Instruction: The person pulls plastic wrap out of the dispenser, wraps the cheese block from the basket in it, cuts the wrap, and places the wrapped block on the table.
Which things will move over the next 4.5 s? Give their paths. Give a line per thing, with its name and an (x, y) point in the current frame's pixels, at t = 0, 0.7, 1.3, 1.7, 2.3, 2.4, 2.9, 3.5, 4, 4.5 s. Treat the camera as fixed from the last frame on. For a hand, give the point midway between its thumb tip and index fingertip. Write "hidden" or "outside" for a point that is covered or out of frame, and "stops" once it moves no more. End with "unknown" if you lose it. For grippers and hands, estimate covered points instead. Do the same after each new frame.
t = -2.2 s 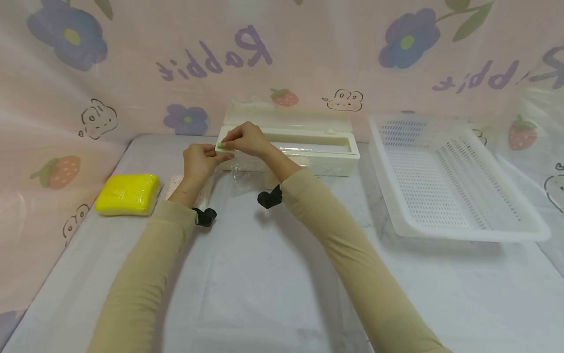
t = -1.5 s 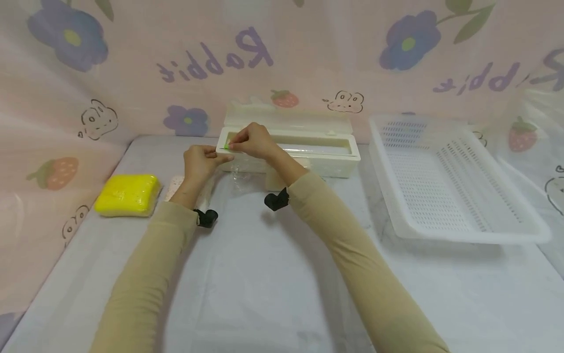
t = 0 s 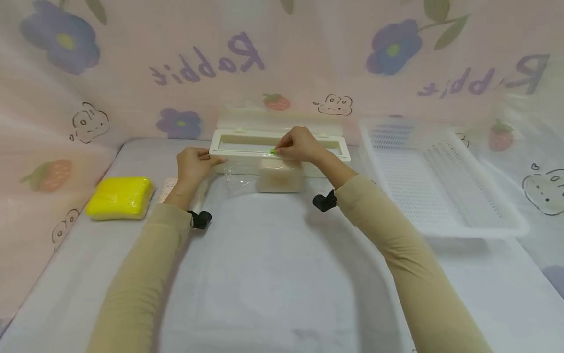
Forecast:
green slide cutter: (273, 152) (290, 153) (317, 156) (318, 155) (319, 156) (321, 156) (328, 156) (331, 157) (339, 158) (347, 156)
right hand: (275, 151) (297, 154) (323, 156) (325, 156) (327, 157) (328, 157) (335, 157) (338, 156) (346, 157) (356, 156)

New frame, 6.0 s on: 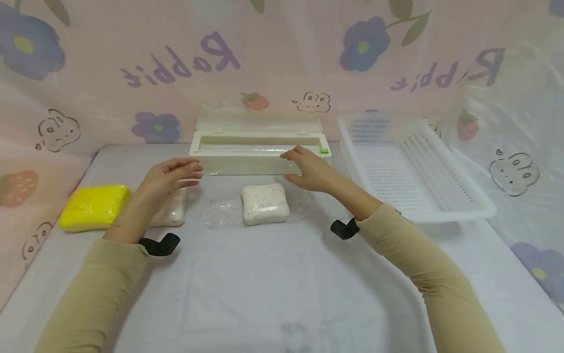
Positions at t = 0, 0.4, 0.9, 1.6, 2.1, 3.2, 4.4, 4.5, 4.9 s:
left hand: (198, 163) (206, 166) (256, 210) (256, 205) (256, 193) (245, 192) (210, 187) (206, 182) (231, 206)
right hand: (285, 167) (276, 183) (282, 207) (281, 201) (285, 187) (279, 191) (304, 187) (304, 182) (269, 175)

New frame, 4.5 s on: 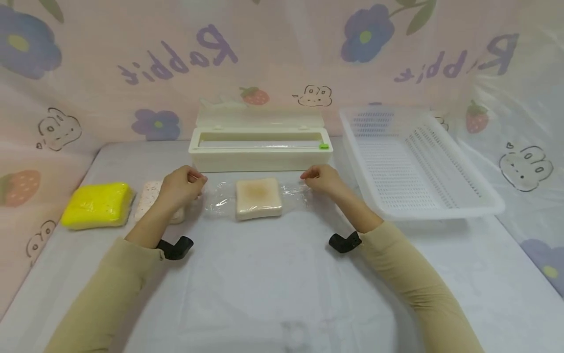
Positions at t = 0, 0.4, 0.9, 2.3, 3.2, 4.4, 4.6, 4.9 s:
white speckled cheese block with tan underside: (259, 198) (259, 198) (260, 199) (260, 213) stops
clear plastic wrap sheet: (257, 198) (257, 199) (256, 198) (262, 224) (261, 225) (263, 235) stops
left hand: (205, 179) (230, 203) (242, 216) (242, 200) (252, 190) (250, 209) (248, 208) (245, 219)
right hand: (305, 179) (269, 172) (256, 181) (276, 197) (263, 188) (276, 203) (279, 206) (277, 219)

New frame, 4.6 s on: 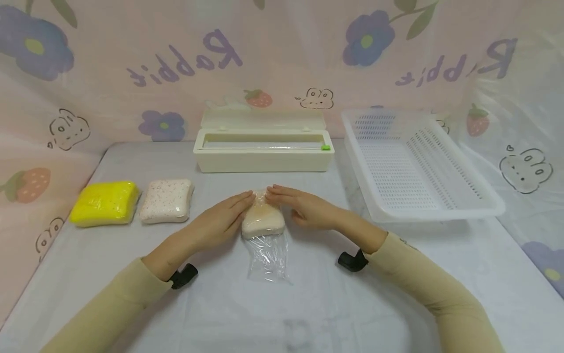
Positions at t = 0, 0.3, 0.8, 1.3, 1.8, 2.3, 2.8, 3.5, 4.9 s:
clear plastic wrap sheet: (265, 233) (266, 234) (265, 231) (263, 219) (261, 214) (262, 213) (262, 213) (260, 214) (258, 205)
left hand: (251, 207) (248, 218) (259, 230) (253, 232) (250, 222) (246, 219) (247, 212) (257, 228) (249, 208)
right hand: (282, 206) (279, 219) (273, 224) (280, 228) (276, 226) (276, 210) (276, 207) (274, 216) (272, 190)

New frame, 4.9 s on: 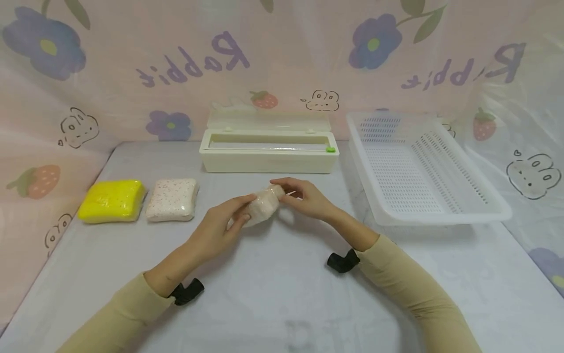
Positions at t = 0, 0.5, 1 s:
white speckled cheese block with tan underside: (263, 206) (249, 195) (239, 197)
clear plastic wrap sheet: (263, 206) (249, 195) (239, 197)
left hand: (254, 208) (229, 192) (215, 192)
right hand: (277, 191) (272, 183) (265, 190)

